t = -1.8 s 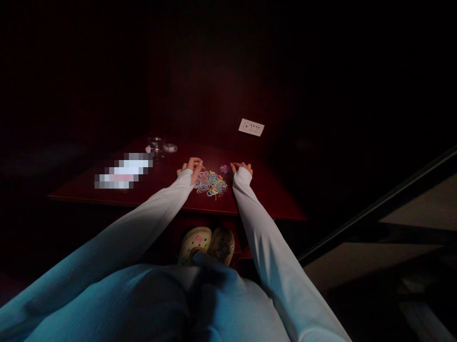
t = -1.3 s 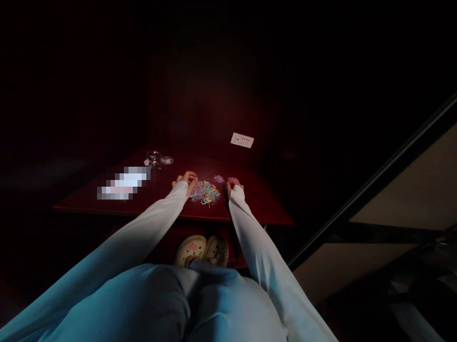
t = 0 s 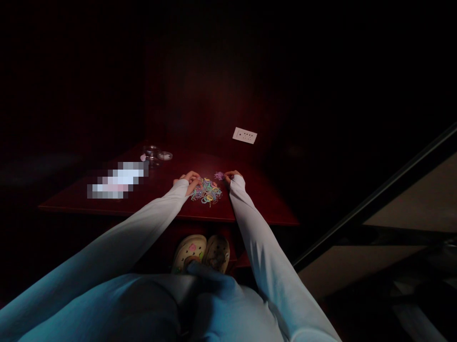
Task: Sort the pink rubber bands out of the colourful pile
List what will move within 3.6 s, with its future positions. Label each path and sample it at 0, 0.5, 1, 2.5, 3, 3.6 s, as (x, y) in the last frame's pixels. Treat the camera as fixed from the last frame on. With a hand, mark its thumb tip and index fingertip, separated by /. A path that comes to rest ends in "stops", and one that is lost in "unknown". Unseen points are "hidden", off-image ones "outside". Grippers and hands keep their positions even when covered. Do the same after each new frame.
pile of colourful rubber bands: (206, 191) (206, 191) (206, 191) (203, 191) (196, 190) (204, 190)
right hand: (225, 175)/(223, 175) (243, 176)/(242, 178) (229, 177)/(228, 179) (215, 182)/(213, 180) (193, 195)/(190, 186) (210, 180)/(210, 181)

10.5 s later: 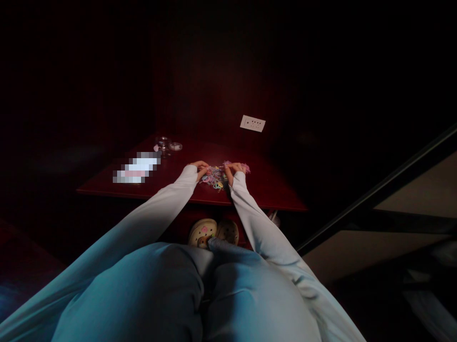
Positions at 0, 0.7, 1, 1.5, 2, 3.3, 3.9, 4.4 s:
pink rubber band: (224, 167) (248, 168) hidden hidden hidden hidden hidden hidden
pink rubber band: hidden hidden hidden hidden (214, 170) (247, 168) hidden hidden
left hand: (212, 167)/(209, 169) (213, 169)/(209, 170) (212, 169)/(210, 170) (212, 169)/(210, 171) (214, 169)/(211, 171) (206, 170)/(208, 166) (200, 173)/(208, 171) (211, 174)/(213, 173)
right hand: (224, 164)/(222, 169) (250, 166)/(250, 168) (262, 166)/(258, 166) (216, 174)/(216, 164) (215, 172)/(216, 171) (254, 167)/(247, 168) (225, 174)/(223, 176) (229, 170)/(226, 175)

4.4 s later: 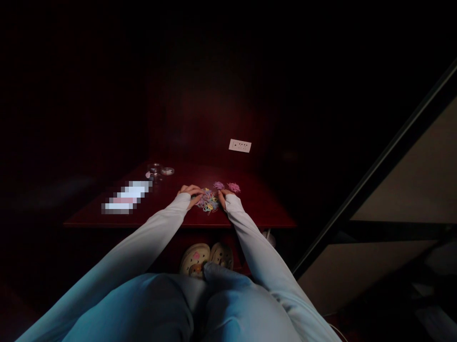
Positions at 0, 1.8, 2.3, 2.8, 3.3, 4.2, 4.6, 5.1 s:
right hand: (219, 191)/(216, 197) (224, 198)/(220, 205) (220, 199)/(216, 200) (214, 202)/(215, 203) (219, 192)/(220, 198) (209, 195)/(210, 196) stops

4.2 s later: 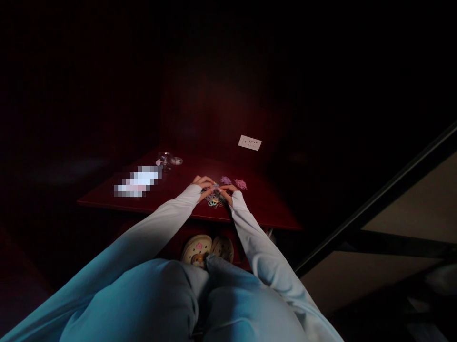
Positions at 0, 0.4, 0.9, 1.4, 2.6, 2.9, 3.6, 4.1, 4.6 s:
purple rubber band: (217, 187) (217, 188) (217, 187) (229, 182) hidden hidden hidden hidden hidden
left hand: (213, 189)/(213, 192) (213, 190)/(213, 193) (213, 190)/(213, 194) (210, 187)/(212, 185) (193, 186)/(200, 181) (188, 186)/(192, 186) (205, 193)/(209, 189) (205, 192)/(206, 190) (203, 189)/(207, 189)
right hand: (217, 189)/(217, 190) (217, 189)/(217, 191) (217, 188)/(217, 190) (229, 181)/(229, 184) (209, 196)/(207, 188) (213, 192)/(211, 191) (221, 187)/(217, 187) (215, 192)/(212, 189) (208, 191)/(210, 190)

